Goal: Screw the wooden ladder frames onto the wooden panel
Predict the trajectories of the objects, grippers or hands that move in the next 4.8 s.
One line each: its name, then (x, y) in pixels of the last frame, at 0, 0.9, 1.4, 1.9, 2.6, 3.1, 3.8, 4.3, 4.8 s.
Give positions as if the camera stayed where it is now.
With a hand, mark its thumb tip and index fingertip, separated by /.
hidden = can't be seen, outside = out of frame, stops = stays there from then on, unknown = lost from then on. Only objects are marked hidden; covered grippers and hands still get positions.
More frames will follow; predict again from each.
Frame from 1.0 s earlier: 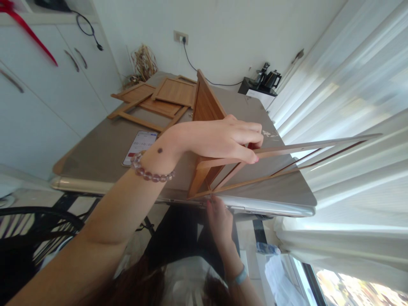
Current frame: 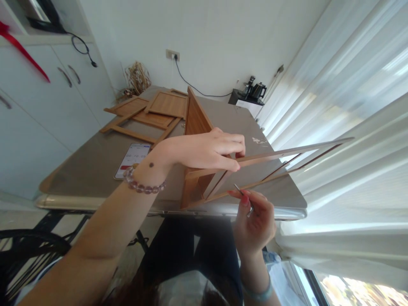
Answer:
metal hex key: (243, 196) (242, 183) (240, 179) (244, 181) (233, 173) (236, 172) (240, 170) (239, 180) (238, 177)
left hand: (242, 166)/(237, 164) (227, 167)/(249, 150) (230, 165)/(240, 152) (230, 166)/(233, 151) (232, 164)/(237, 154) (233, 165)/(236, 155) (235, 165)/(236, 157) (233, 164)/(233, 158) (229, 166)/(231, 157)
right hand: (242, 199)/(242, 196) (240, 185)/(241, 182) (242, 188)/(237, 183) (243, 184)/(242, 183) (261, 188)/(244, 204) (237, 172)/(233, 195) (233, 175)/(241, 192) (235, 189)/(236, 188) (251, 195)/(236, 190)

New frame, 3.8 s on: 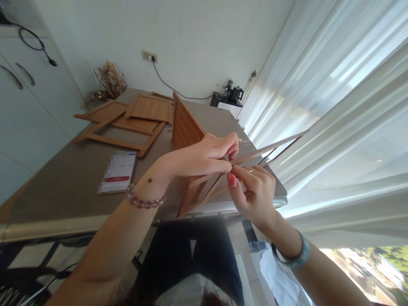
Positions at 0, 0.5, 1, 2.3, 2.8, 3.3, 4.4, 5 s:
wooden ladder frame: (249, 157) (248, 156) (250, 157) (250, 157) (250, 157) (251, 157) (246, 167) (253, 166)
wooden panel: (186, 130) (187, 130) (190, 130) (192, 129) (192, 129) (190, 130) (187, 141) (196, 139)
metal hex key: (232, 170) (233, 179) (232, 176) (235, 179) (234, 177) (238, 190) hidden hidden
left hand: (227, 165)/(228, 158) (225, 165)/(226, 159) (223, 167)/(224, 159) (224, 168)/(223, 159) (224, 167)/(223, 159) (226, 171)/(224, 162) (230, 172)/(230, 163) (231, 174)/(229, 165)
right hand: (228, 175)/(235, 189) (230, 188)/(230, 186) (244, 191)/(231, 188) (238, 200)/(231, 188) (239, 187)/(241, 180) (236, 173)/(239, 168) (195, 235)/(194, 230) (192, 243)/(192, 243)

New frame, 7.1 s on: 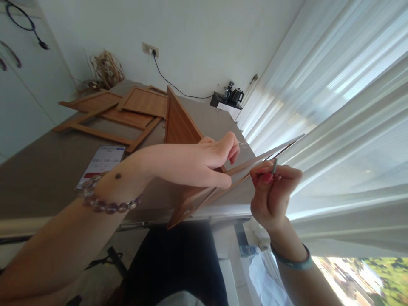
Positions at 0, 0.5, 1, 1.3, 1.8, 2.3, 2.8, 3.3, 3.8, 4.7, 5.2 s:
wooden ladder frame: (245, 168) (236, 171) (231, 148) (230, 145) (229, 146) (229, 146) (227, 143) (229, 144) (228, 146) (229, 143) (228, 142)
wooden panel: (182, 129) (182, 125) (183, 111) (185, 111) (186, 112) (185, 114) (191, 111) (186, 114) stops
metal hex key: (274, 168) (243, 167) (237, 141) (236, 140) (234, 141) (234, 141) (235, 142) (236, 140) (240, 141) (243, 156) (228, 154)
left hand: (225, 179)/(226, 165) (228, 186)/(221, 164) (224, 158)/(221, 142) (225, 154)/(220, 139) (216, 140)/(217, 137) (221, 145)/(221, 146) (218, 165)/(216, 128) (225, 149)/(218, 135) (219, 155)/(221, 129) (218, 152)/(226, 133) (221, 154)/(227, 135)
right hand: (256, 177)/(255, 173) (227, 183)/(231, 170) (225, 154)/(228, 150) (222, 150)/(226, 147) (220, 148)/(227, 147) (220, 148)/(228, 147) (222, 147)/(226, 148) (221, 149)/(225, 145) (233, 142)/(230, 147) (249, 154)/(243, 161) (234, 154)/(228, 161)

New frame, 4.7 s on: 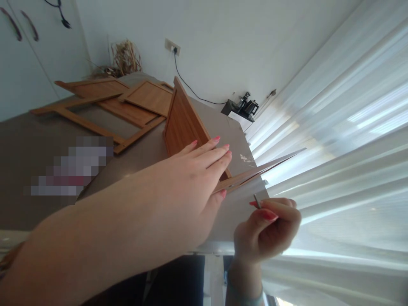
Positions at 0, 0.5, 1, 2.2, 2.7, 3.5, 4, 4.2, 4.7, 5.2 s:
wooden panel: (186, 128) (183, 128) (182, 128) (177, 129) (180, 129) (176, 130) (170, 131) stops
metal hex key: (258, 203) (235, 192) (234, 188) (258, 202) (240, 196) (237, 195) (235, 195) (234, 198) (238, 199) (234, 189)
right hand: (269, 207)/(255, 208) (245, 198)/(233, 201) (231, 191)/(228, 205) (269, 204)/(255, 200) (254, 216)/(247, 203) (274, 229)/(247, 231) (237, 200)/(228, 217) (236, 203)/(229, 214) (246, 197)/(230, 206) (237, 196)/(239, 221)

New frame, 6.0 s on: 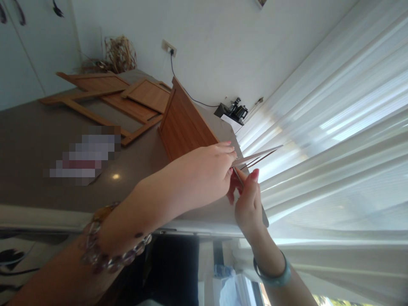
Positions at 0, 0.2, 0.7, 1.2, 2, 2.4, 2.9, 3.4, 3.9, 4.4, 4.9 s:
wooden ladder frame: (242, 160) (243, 160) (242, 160) (242, 161) (247, 161) (247, 161) (247, 161) (249, 161) (251, 162) stops
left hand: (231, 168)/(237, 165) (231, 168)/(238, 164) (230, 167)/(236, 166) (233, 167)/(240, 158) (234, 169)/(242, 162) (236, 168)/(244, 158) (237, 168)/(244, 160) (236, 168)/(245, 161) (238, 169)/(243, 160) (238, 172)/(247, 159) (234, 171)/(245, 163)
right hand: (251, 170)/(230, 191) (251, 188)/(235, 179) (226, 186)/(237, 177) (245, 177)/(242, 186) (241, 175)/(237, 180) (244, 180)/(244, 180) (247, 179)/(237, 180) (250, 190)/(226, 184) (239, 172)/(234, 193) (241, 174)/(244, 184) (245, 176)/(237, 185)

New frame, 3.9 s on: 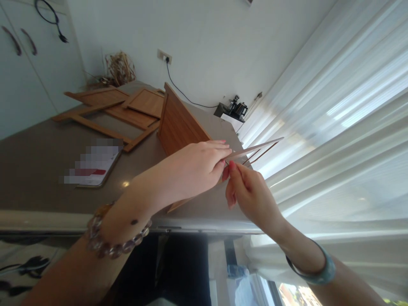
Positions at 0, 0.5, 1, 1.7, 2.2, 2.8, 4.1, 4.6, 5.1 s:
wooden ladder frame: (240, 153) (240, 153) (243, 154) (248, 156) (249, 156) (260, 156) (252, 156) stops
wooden panel: (180, 127) (178, 125) (181, 125) (188, 128) (195, 129) (222, 138) (220, 168) (221, 139) (207, 132)
metal hex key: (228, 163) (227, 165) (229, 166) (234, 170) (253, 175) (221, 164) (240, 180) (228, 172) (224, 171)
left hand: (227, 160)/(234, 152) (227, 163)/(238, 152) (224, 163)/(237, 155) (225, 164)/(234, 155) (225, 166)/(233, 155) (222, 165)/(231, 152) (211, 164)/(233, 153) (222, 164)/(234, 153) (224, 166)/(239, 129)
right hand: (229, 164)/(227, 184) (230, 165)/(232, 174) (234, 166)/(226, 175) (239, 171)/(225, 186) (243, 175)/(239, 175) (223, 162)/(217, 173) (241, 180)/(229, 184) (232, 172)/(228, 179) (227, 170)/(220, 176)

